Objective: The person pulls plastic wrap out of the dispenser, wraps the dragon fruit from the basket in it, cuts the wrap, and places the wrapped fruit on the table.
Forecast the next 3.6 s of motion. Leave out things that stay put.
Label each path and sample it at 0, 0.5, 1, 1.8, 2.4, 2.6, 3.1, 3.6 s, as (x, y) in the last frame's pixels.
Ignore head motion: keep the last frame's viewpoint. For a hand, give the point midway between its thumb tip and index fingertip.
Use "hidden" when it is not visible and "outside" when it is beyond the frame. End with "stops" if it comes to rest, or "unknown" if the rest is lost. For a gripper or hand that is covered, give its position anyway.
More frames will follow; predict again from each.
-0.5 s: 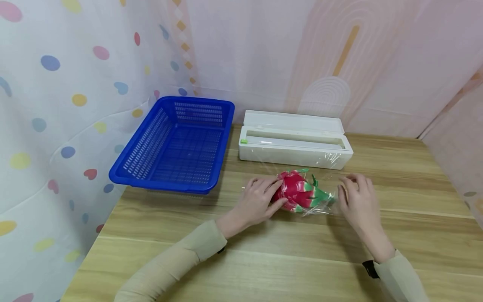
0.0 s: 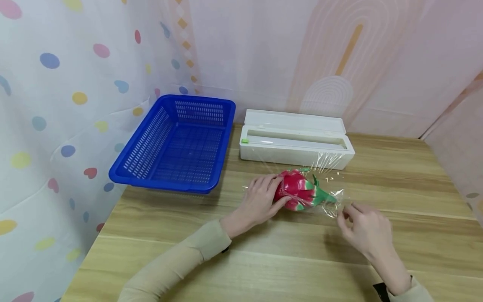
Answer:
left hand: (274, 188) (275, 186) (274, 184) (270, 182) (263, 169) (253, 158) (234, 143) (230, 141)
right hand: (331, 211) (306, 195) (303, 190) (306, 188) (309, 176) (307, 171) (296, 156) (275, 137)

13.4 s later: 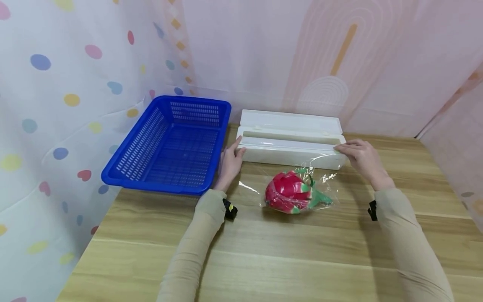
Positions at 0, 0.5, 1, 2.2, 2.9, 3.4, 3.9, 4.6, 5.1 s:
left hand: (233, 141) (233, 141) (232, 141) (236, 147) (238, 146) (242, 152) (252, 171) (276, 202) (276, 197)
right hand: (330, 151) (338, 151) (334, 151) (310, 172) (322, 162) (325, 162) (317, 181) (299, 195) (297, 201)

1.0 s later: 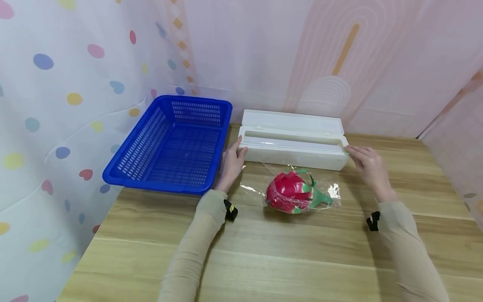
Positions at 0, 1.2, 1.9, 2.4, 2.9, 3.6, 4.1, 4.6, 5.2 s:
left hand: (233, 140) (237, 147) (239, 146) (243, 151) (253, 171) (277, 202) (277, 197) (279, 193) (281, 184)
right hand: (335, 151) (311, 172) (324, 162) (327, 162) (319, 181) (300, 195) (299, 201) (298, 197) (295, 189)

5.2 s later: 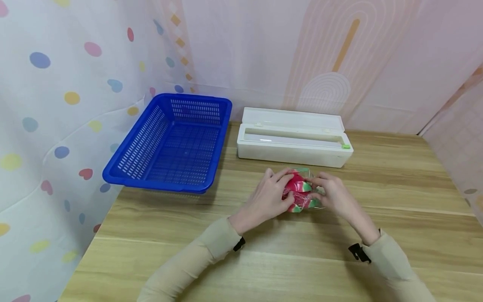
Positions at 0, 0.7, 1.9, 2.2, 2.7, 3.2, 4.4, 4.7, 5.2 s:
left hand: (281, 182) (284, 188) (293, 189) (299, 193) stops
right hand: (295, 187) (296, 190) (302, 191) (306, 189) (317, 194) (327, 197) (312, 199) stops

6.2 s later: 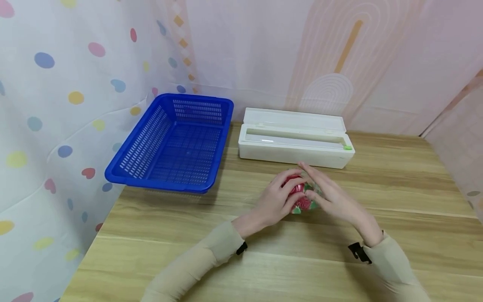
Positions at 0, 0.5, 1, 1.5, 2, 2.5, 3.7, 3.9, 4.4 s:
left hand: (293, 187) (253, 190) (251, 195) (263, 192) (264, 188) (271, 192) (279, 193) (277, 188) (272, 177)
right hand: (289, 178) (278, 191) (278, 190) (277, 190) (276, 189) (283, 187) (300, 194) (301, 192) (298, 185)

